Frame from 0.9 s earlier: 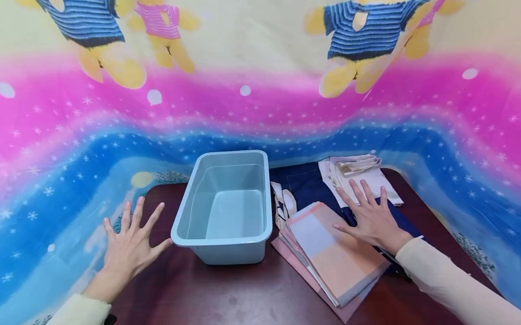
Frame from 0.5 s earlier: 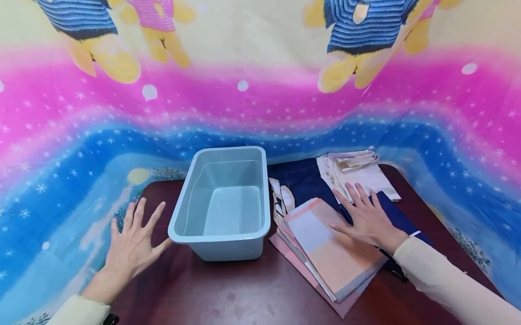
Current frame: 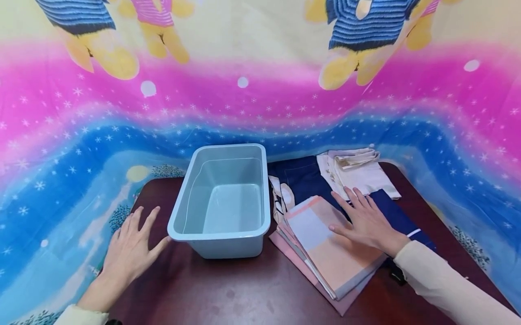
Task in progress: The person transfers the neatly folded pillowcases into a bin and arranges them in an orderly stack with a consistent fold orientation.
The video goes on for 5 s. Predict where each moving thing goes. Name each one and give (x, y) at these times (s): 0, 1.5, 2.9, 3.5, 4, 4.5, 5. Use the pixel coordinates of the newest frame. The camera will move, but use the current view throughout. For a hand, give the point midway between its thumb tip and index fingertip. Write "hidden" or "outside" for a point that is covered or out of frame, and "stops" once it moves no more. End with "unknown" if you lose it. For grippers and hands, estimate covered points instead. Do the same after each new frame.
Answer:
left hand: (167, 223) (184, 261) (247, 265) (274, 260) (287, 255) (293, 255) (295, 251)
right hand: (335, 210) (339, 222) (346, 218) (347, 219) (345, 218) (346, 218) (347, 224)

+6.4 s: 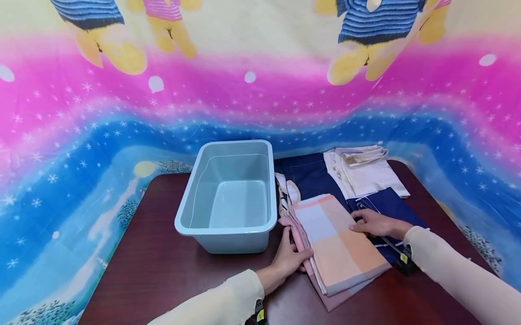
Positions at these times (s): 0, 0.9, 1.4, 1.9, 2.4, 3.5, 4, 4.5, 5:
folded peach and pink checked pillowcase: (336, 246) (336, 245) (340, 248) (340, 246) (341, 242) (347, 231) (350, 226) (350, 220) (347, 209)
left hand: (304, 237) (306, 238) (309, 240) (314, 238) (314, 234) (317, 218) (319, 210) (320, 202) (314, 188)
right hand: (350, 228) (350, 223) (357, 227) (358, 226) (362, 222) (373, 211) (379, 205) (380, 199) (379, 195)

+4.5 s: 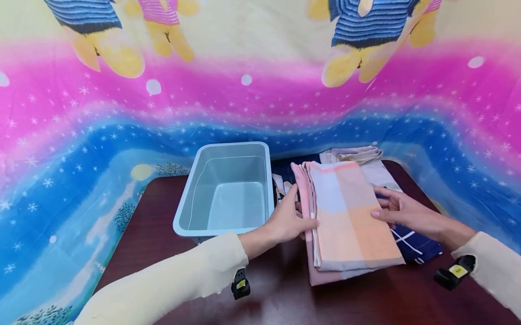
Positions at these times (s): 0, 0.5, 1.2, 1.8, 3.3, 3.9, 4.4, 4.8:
folded peach and pink checked pillowcase: (346, 218) (342, 208) (334, 203) (318, 197) (281, 189) (270, 187) (262, 184) (254, 182)
left hand: (316, 201) (310, 188) (301, 181) (285, 175) (250, 170) (240, 170) (234, 166) (229, 164)
right hand: (374, 198) (373, 194) (365, 187) (349, 180) (313, 170) (302, 168) (295, 168) (288, 167)

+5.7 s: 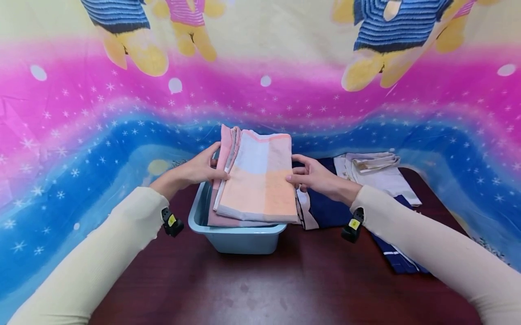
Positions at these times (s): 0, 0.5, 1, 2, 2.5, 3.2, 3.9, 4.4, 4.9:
folded peach and pink checked pillowcase: (255, 177) (248, 174) (245, 174) (245, 179) (245, 180) (244, 181) (245, 183) (245, 184) (249, 204)
left hand: (232, 158) (227, 155) (225, 157) (225, 163) (226, 163) (222, 166) (222, 169) (223, 170) (226, 176)
right hand: (290, 164) (281, 161) (275, 162) (273, 168) (272, 168) (271, 170) (271, 172) stops

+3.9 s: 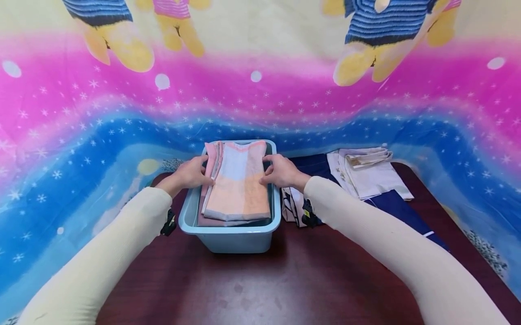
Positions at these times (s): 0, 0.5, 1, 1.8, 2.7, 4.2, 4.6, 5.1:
folded peach and pink checked pillowcase: (236, 181) (236, 182) (240, 203) stops
left hand: (213, 167) (214, 169) (217, 175) (218, 175) (219, 168) (236, 177) (242, 182) (258, 186)
right hand: (263, 169) (263, 170) (260, 172) (260, 174) (260, 174) (285, 184) (299, 187) (314, 188)

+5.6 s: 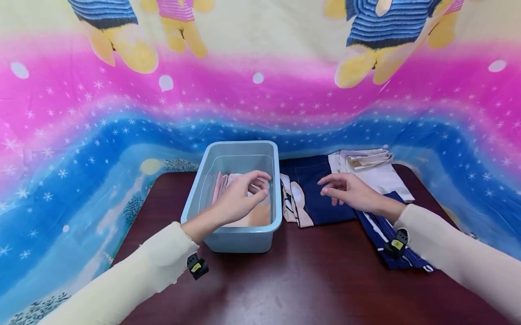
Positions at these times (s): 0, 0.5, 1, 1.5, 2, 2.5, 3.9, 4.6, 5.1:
left hand: (273, 186) (292, 183) (308, 185) (328, 197) (334, 210) (331, 217) (305, 213) (304, 217) (306, 220)
right hand: (324, 188) (330, 184) (335, 183) (341, 181) (342, 182) (343, 189) (343, 192) (341, 196) (338, 191)

